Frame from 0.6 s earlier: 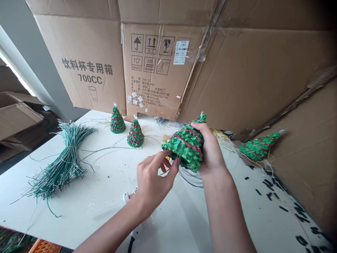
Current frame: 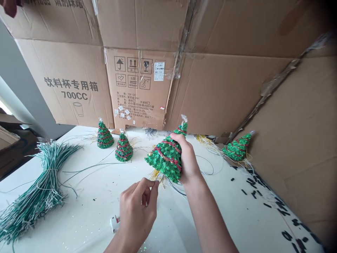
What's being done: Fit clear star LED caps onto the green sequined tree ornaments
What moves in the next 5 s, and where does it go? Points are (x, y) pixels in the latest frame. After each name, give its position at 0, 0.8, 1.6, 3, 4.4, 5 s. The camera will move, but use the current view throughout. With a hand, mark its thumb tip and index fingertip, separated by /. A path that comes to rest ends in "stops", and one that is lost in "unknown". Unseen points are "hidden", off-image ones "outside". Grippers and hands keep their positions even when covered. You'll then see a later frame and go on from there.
green sequined tree ornament: (168, 156) (163, 157) (161, 164) (166, 169) (169, 164) (187, 148)
clear star LED cap with wire: (184, 118) (185, 114) (166, 125) (169, 128) (184, 117) (218, 124)
left hand: (156, 182)/(155, 194) (139, 187)/(138, 201) (132, 134)/(135, 128) (174, 120)/(173, 129) (161, 107)/(156, 110) (172, 169)/(177, 167)
right hand: (170, 132)/(172, 144) (153, 144)/(163, 143) (146, 161)/(158, 154) (149, 158)/(159, 157) (177, 128)/(166, 136) (206, 120)/(195, 132)

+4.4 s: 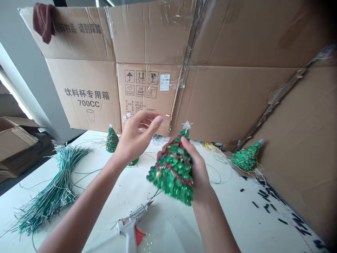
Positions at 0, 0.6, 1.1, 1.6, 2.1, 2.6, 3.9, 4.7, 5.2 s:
green sequined tree ornament: (174, 169) (191, 155) (192, 154) (191, 154) (188, 157) (201, 155) (178, 169) (179, 189) (183, 207)
clear star LED cap with wire: (187, 126) (219, 133) (238, 126) (237, 131) (226, 138) (253, 127) hidden (170, 155) (171, 161)
left hand: (167, 118)/(162, 119) (177, 173)/(181, 172) (179, 168)/(179, 178) (186, 162)/(176, 174) (176, 163)/(161, 175) (166, 153)/(161, 157) (171, 150)/(157, 170) (172, 147)/(152, 167) (175, 168)/(179, 162)
right hand: (181, 136)/(171, 143) (208, 129)/(198, 140) (214, 132)/(202, 137) (207, 132)/(202, 139) (202, 133)/(196, 142) (209, 131)/(209, 139) (173, 171)/(178, 171) (162, 181)/(163, 179) (165, 204)/(166, 199)

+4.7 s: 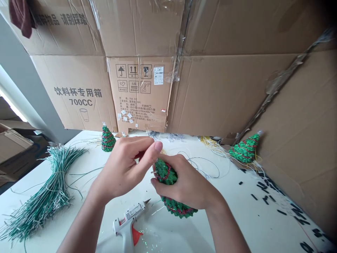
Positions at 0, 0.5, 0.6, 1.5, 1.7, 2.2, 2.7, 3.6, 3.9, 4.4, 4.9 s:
green sequined tree ornament: (173, 188) (173, 208) (173, 206) (168, 189) (162, 170) (172, 188) (165, 189) (160, 160) (160, 160) (156, 184) (148, 202)
clear star LED cap with wire: (160, 152) (160, 159) (159, 158) (153, 150) (154, 150) (155, 150) (156, 150) hidden hidden (150, 142) hidden
left hand: (162, 143)/(141, 166) (162, 167)/(170, 160) (163, 167)/(164, 164) (158, 142)/(133, 159) (151, 138)/(129, 156) (165, 149)/(145, 164) (156, 135)/(141, 157) (149, 129)/(132, 156) (150, 131)/(134, 157) (150, 133)/(133, 158) (148, 133)/(133, 153)
right hand: (155, 180)/(155, 178) (155, 205)/(157, 200) (154, 202)/(157, 199) (153, 180)/(160, 180) (161, 170)/(165, 169) (158, 181)/(163, 180) (145, 185)/(154, 180) (160, 159)/(160, 159) (159, 160)/(159, 161) (148, 171)/(156, 173) (134, 181)/(142, 181)

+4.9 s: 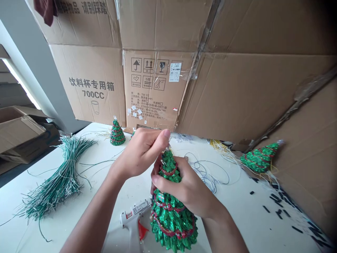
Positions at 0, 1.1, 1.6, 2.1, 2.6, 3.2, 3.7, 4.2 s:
green sequined tree ornament: (172, 204) (176, 211) (165, 181) (161, 170) (146, 168) (143, 174) stops
clear star LED cap with wire: hidden (175, 153) hidden hidden hidden hidden hidden (145, 154)
white hot glue gun: (133, 218) (133, 218) (133, 218) (133, 218) (133, 218) (133, 218) (152, 226) (180, 239)
left hand: (172, 131)/(152, 151) (178, 147)/(159, 159) (171, 140)/(148, 151) (166, 135)/(147, 150) (160, 140)/(140, 151) (143, 146)/(131, 148) (160, 151)/(150, 152) (149, 155)/(150, 156)
right hand: (152, 179)/(160, 181) (163, 213)/(164, 199) (152, 173)/(155, 171) (151, 161)/(154, 158) (135, 163)/(142, 149) (148, 179)/(160, 172) unknown

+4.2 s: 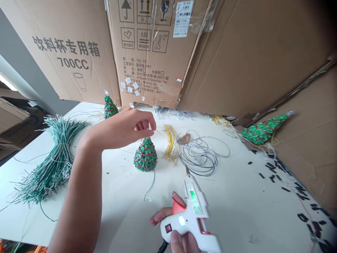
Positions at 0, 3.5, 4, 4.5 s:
white hot glue gun: (191, 213) (165, 174) (166, 174) (153, 187)
right hand: (174, 223)/(160, 194) (158, 170)/(151, 173) (160, 168)/(154, 169) (148, 199)/(156, 184)

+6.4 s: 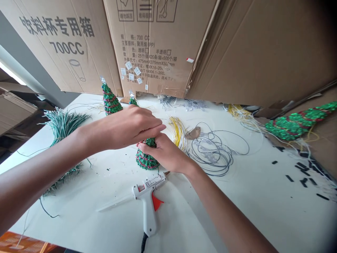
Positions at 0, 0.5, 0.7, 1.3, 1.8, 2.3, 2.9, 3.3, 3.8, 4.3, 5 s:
green sequined tree ornament: (147, 153) (157, 127) (176, 127) (191, 192) hidden (187, 150) (194, 146) (197, 154) (209, 239) (197, 224) hidden
clear star LED cap with wire: hidden hidden hidden hidden (175, 105) hidden hidden hidden hidden (194, 107) hidden
left hand: (162, 129)/(147, 139) (173, 82)/(133, 117) unknown
right hand: (139, 144)/(139, 147) (146, 129)/(151, 124) (174, 125)/(174, 123) (163, 172)/(174, 168) unknown

